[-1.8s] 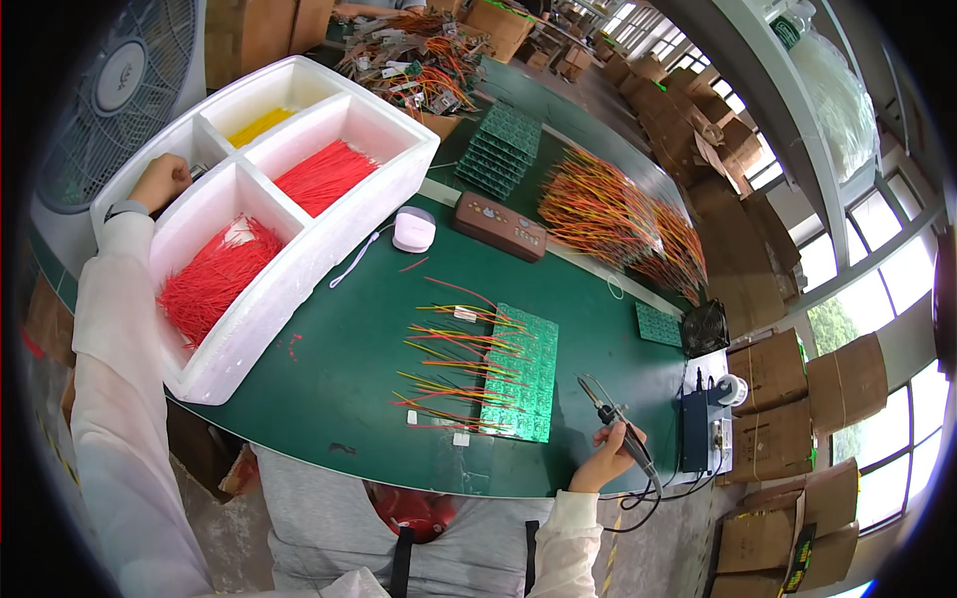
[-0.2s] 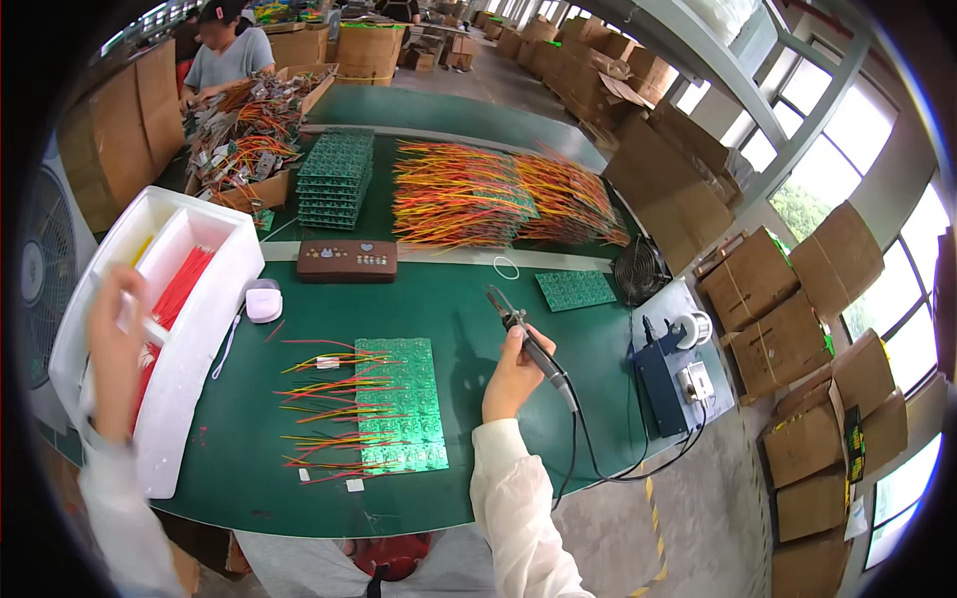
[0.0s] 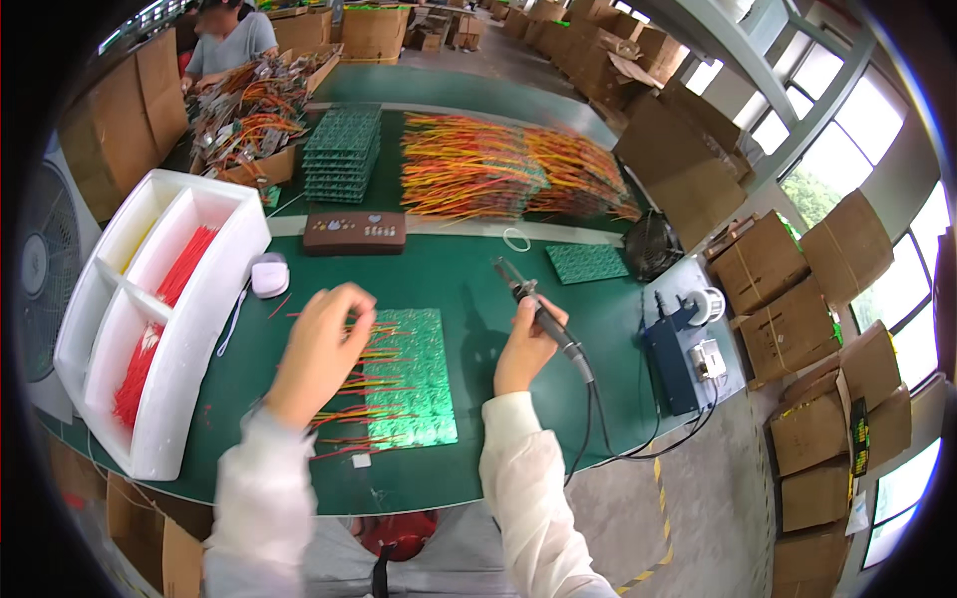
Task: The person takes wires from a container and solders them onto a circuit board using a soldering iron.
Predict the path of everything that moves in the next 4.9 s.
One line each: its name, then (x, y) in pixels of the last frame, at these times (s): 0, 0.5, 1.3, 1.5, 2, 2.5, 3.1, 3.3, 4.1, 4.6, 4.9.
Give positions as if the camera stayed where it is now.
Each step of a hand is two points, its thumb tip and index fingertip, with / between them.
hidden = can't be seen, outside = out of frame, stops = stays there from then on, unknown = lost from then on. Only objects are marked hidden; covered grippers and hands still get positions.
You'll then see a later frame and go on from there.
soldering iron: (538, 309) (537, 313) (524, 355) (516, 356) (512, 355) (508, 355) (503, 350) (504, 351) (508, 354) (549, 322) (548, 331)
left hand: (360, 322)/(355, 316) (409, 335)/(404, 331) (412, 349)/(410, 343) (411, 350)/(410, 344) (410, 350)/(409, 344) (410, 350)/(407, 344) (413, 349)/(410, 344) (414, 349)/(410, 344) (414, 351)/(411, 345) (414, 341)/(412, 332) (180, 350)/(180, 336)
right hand: (525, 299)/(534, 300) (529, 303)/(533, 307) (530, 354)/(532, 348) (522, 356)/(524, 349) (516, 352)/(518, 347) (511, 352)/(515, 347) (507, 347)/(511, 341) (509, 347)/(513, 343) (511, 349)/(517, 344) (543, 320)/(550, 313) (540, 326)/(546, 320)

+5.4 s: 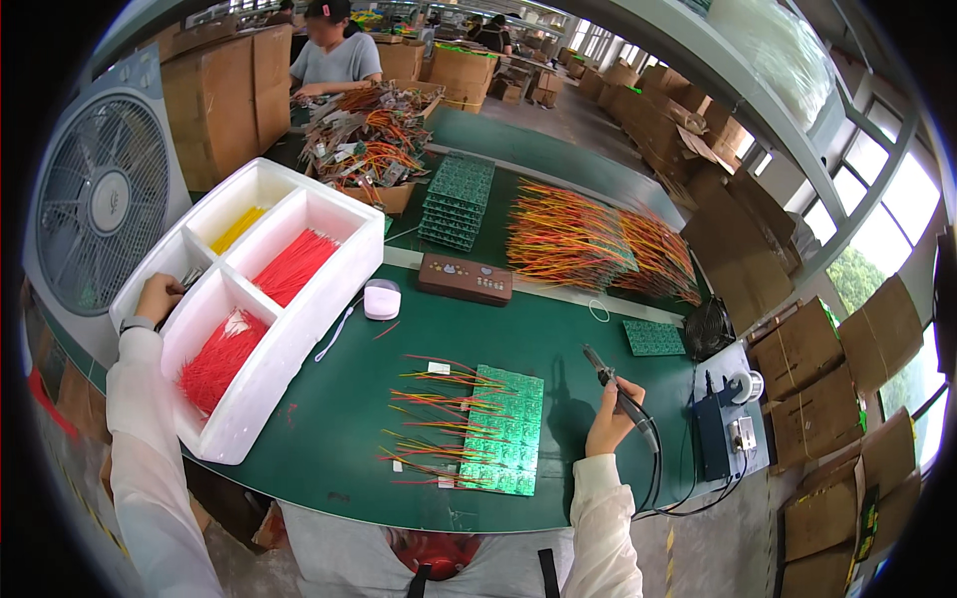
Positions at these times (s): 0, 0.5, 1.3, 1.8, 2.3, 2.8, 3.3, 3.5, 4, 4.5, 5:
soldering iron: (616, 389) (615, 389) (613, 387) (602, 410) (596, 430) (587, 432) stops
left hand: (179, 300)/(178, 293) (156, 251)/(154, 249) (478, 364)/(480, 361) (502, 412)/(505, 408) (498, 415)/(500, 409) stops
right hand: (610, 385)/(615, 383) (608, 381)/(613, 380) (607, 383)/(610, 382) (601, 406)/(601, 405) (594, 428)/(593, 424) (586, 432)/(585, 426) stops

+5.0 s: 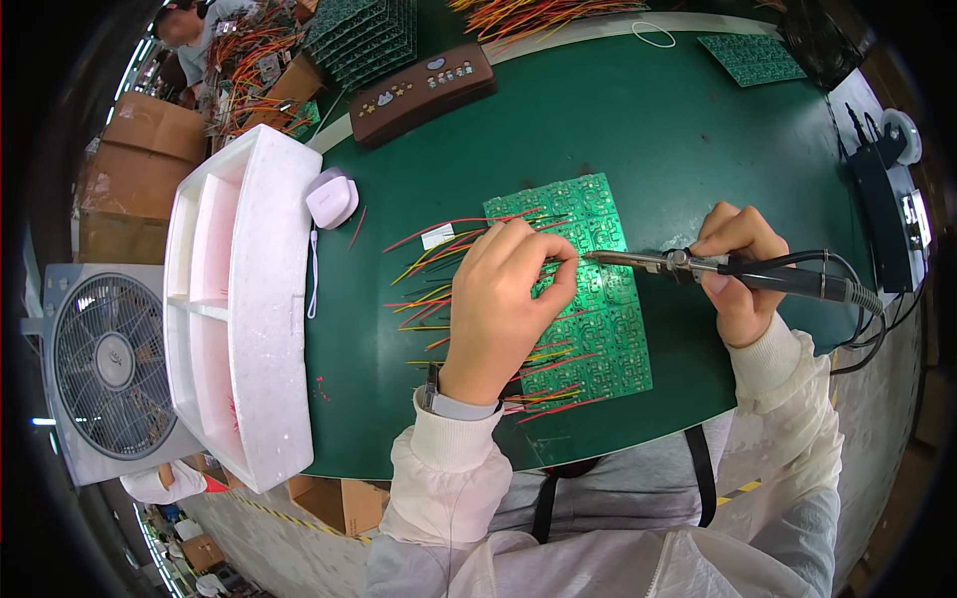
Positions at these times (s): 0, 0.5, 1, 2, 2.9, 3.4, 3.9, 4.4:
soldering iron: (715, 269) (716, 262) (744, 186) (741, 174) stops
green circuit board panel with wires: (576, 293) (576, 293) (576, 293) (576, 293) (576, 293) (576, 293) (576, 293) (569, 263)
left hand: (557, 264)/(558, 259) (557, 262)/(559, 258) (562, 261)/(562, 255) (192, 323)/(195, 319) (197, 329)/(199, 319) (189, 344)/(190, 343) (166, 337)/(157, 305) (602, 388)/(605, 377)
right hand: (709, 273)/(709, 255) (714, 264)/(712, 248) (741, 178)/(739, 174) (724, 171)/(727, 164) (724, 159)/(728, 158) (718, 158)/(717, 163) (716, 162)/(719, 168) (718, 157)/(717, 145)

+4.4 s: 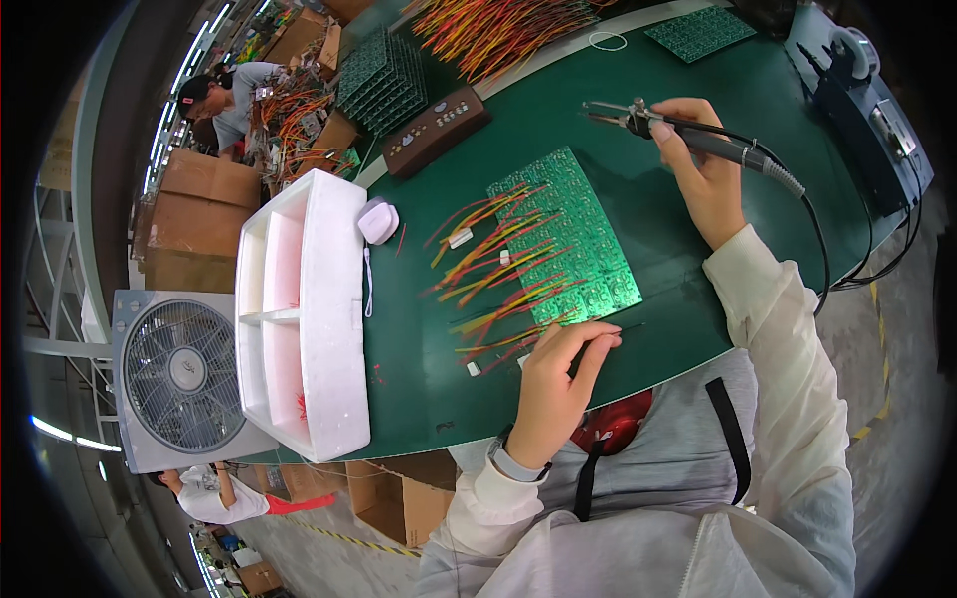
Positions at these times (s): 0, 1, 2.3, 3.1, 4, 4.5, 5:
soldering iron: (677, 133) (679, 166) (693, 218) (692, 216) (682, 213) (681, 211) (688, 200)
short black wire: (615, 332) (560, 246) hidden hidden (562, 248) stops
left hand: (607, 341)/(611, 333) (563, 245)/(561, 236) unknown
right hand: (656, 127)/(660, 118) (667, 182)/(672, 154) (683, 233)/(693, 201) (682, 231)/(691, 200) (666, 233)/(676, 197) (665, 230)/(677, 195) (671, 217)/(685, 186)

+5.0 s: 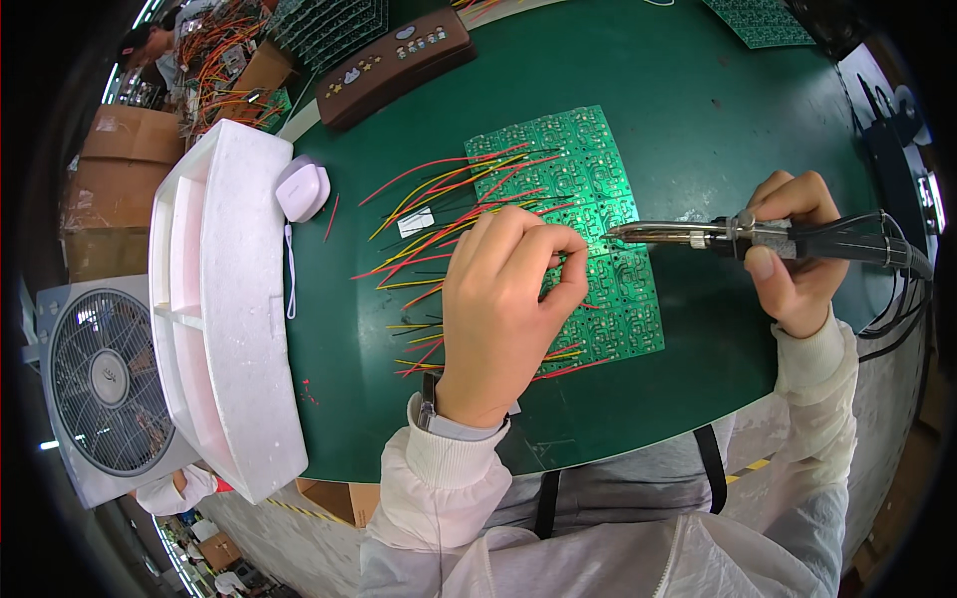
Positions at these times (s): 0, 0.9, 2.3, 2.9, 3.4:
soldering iron: (763, 239) (800, 156) (803, 201) (791, 225) (789, 291)
left hand: (560, 256)/(564, 250) (265, 358)/(213, 327) (142, 363)/(149, 342) (596, 326)/(590, 324) (564, 285)/(561, 277)
right hand: (740, 259)/(757, 216) (778, 154)/(792, 133) (796, 196)/(795, 172) (772, 219)/(783, 193) (807, 298)/(805, 259)

